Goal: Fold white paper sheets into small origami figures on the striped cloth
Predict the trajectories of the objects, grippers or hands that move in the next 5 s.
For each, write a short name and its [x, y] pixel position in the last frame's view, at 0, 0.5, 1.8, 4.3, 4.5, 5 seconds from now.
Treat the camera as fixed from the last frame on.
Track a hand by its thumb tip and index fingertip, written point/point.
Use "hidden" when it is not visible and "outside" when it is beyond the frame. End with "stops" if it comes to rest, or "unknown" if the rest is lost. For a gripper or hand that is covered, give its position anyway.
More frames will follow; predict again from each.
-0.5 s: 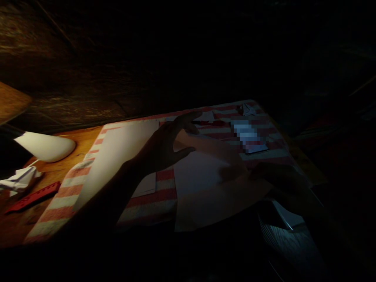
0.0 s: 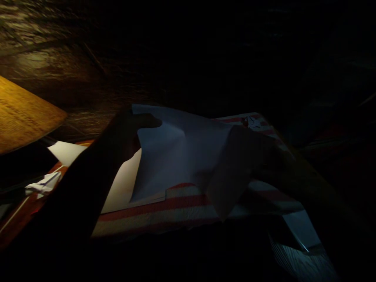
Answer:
creased white paper sheet: [194, 155] [198, 180] [200, 190] [205, 194] stops
left hand: [154, 114]/[161, 118] [157, 180]/[150, 191] [188, 179]/[187, 165] [194, 187]/[192, 162] [194, 188]/[193, 162] [195, 187]/[192, 159]
right hand: [248, 164]/[247, 140] [221, 126]/[220, 126] [211, 174]/[208, 168] unknown

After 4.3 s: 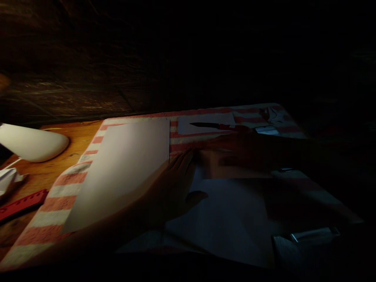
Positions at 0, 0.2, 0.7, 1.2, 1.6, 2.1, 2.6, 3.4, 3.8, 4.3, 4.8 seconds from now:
left hand: [205, 194]/[202, 162] [205, 195]/[203, 162] [206, 194]/[202, 158] [205, 194]/[202, 159] [206, 194]/[203, 159] [205, 193]/[206, 159] [204, 194]/[204, 161] [228, 207]/[228, 164] stops

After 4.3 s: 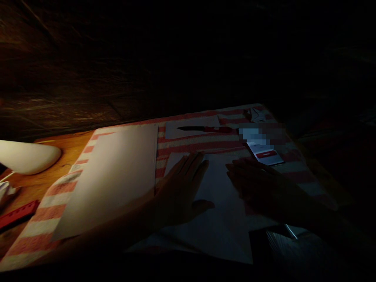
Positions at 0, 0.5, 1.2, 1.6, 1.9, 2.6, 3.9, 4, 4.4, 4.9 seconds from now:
creased white paper sheet: [208, 201] [208, 201] [208, 202] [208, 203] [207, 203] [207, 201] [203, 193] [206, 194] [200, 194] [200, 193]
right hand: [245, 194]/[229, 177] [245, 194]/[229, 178] [245, 193]/[229, 179] [197, 205]/[197, 162] [199, 208]/[201, 162] [216, 199]/[221, 164] [211, 179]/[207, 155] [210, 174]/[204, 152] [197, 181]/[193, 155] [196, 183]/[199, 154]

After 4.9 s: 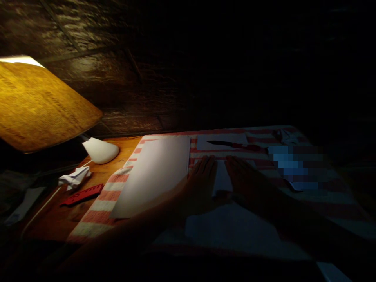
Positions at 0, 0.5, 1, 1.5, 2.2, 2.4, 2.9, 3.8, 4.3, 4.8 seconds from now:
left hand: [234, 202]/[219, 163] [231, 200]/[214, 162] [234, 205]/[226, 163] [231, 203]/[220, 163] [235, 206]/[229, 167] [234, 204]/[229, 166] [232, 207]/[221, 165] [225, 209]/[210, 165] [225, 208]/[221, 168] [222, 194]/[217, 162]
right hand: [224, 193]/[227, 165] [228, 189]/[238, 164] [223, 201]/[223, 165] [221, 196]/[227, 165] [221, 204]/[220, 164] [219, 198]/[221, 164] [225, 191]/[237, 167] [235, 183]/[248, 167] [230, 185]/[235, 160] [233, 182]/[234, 158]

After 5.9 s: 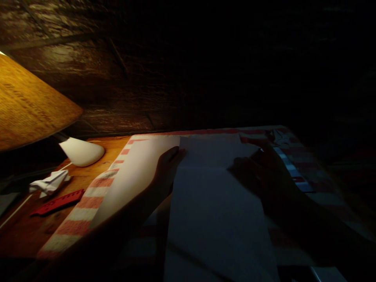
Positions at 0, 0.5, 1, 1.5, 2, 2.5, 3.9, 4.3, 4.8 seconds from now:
creased white paper sheet: [216, 200] [218, 195] [219, 194] [219, 193] [220, 195] [220, 202] [214, 215] [211, 201] [210, 190]
left hand: [190, 150]/[186, 156] [190, 150]/[191, 153] [193, 153]/[194, 155] [189, 154]/[191, 156] [189, 159]/[189, 156] [194, 159]/[189, 154] [202, 169]/[200, 174] [190, 155]/[187, 159] [183, 144]/[184, 150]
right hand: [241, 157]/[246, 143] [242, 155]/[242, 156] [242, 155]/[243, 157] [243, 155]/[247, 159] [247, 154]/[256, 159] [244, 157]/[244, 155] [207, 168]/[203, 170] [219, 155]/[219, 158] [233, 147]/[234, 149]

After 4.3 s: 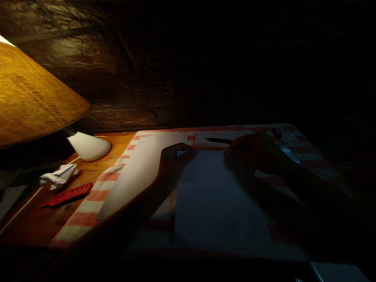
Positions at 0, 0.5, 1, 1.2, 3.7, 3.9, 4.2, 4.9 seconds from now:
creased white paper sheet: [219, 196] [217, 186] [221, 169] [212, 156] [196, 180] [196, 180] [197, 181] [196, 183]
red-handled knife: [229, 142] [229, 142] hidden hidden hidden hidden [248, 189] [251, 184]
left hand: [198, 150]/[195, 154] [191, 140]/[191, 146] [166, 126]/[176, 134] [153, 121]/[159, 126] [218, 181]/[227, 177] [218, 184]/[228, 180] [219, 185]/[227, 169] [216, 186]/[215, 157]
right hand: [227, 151]/[226, 154] [241, 144]/[241, 145] [252, 138]/[251, 140] [251, 142]/[251, 139] unknown

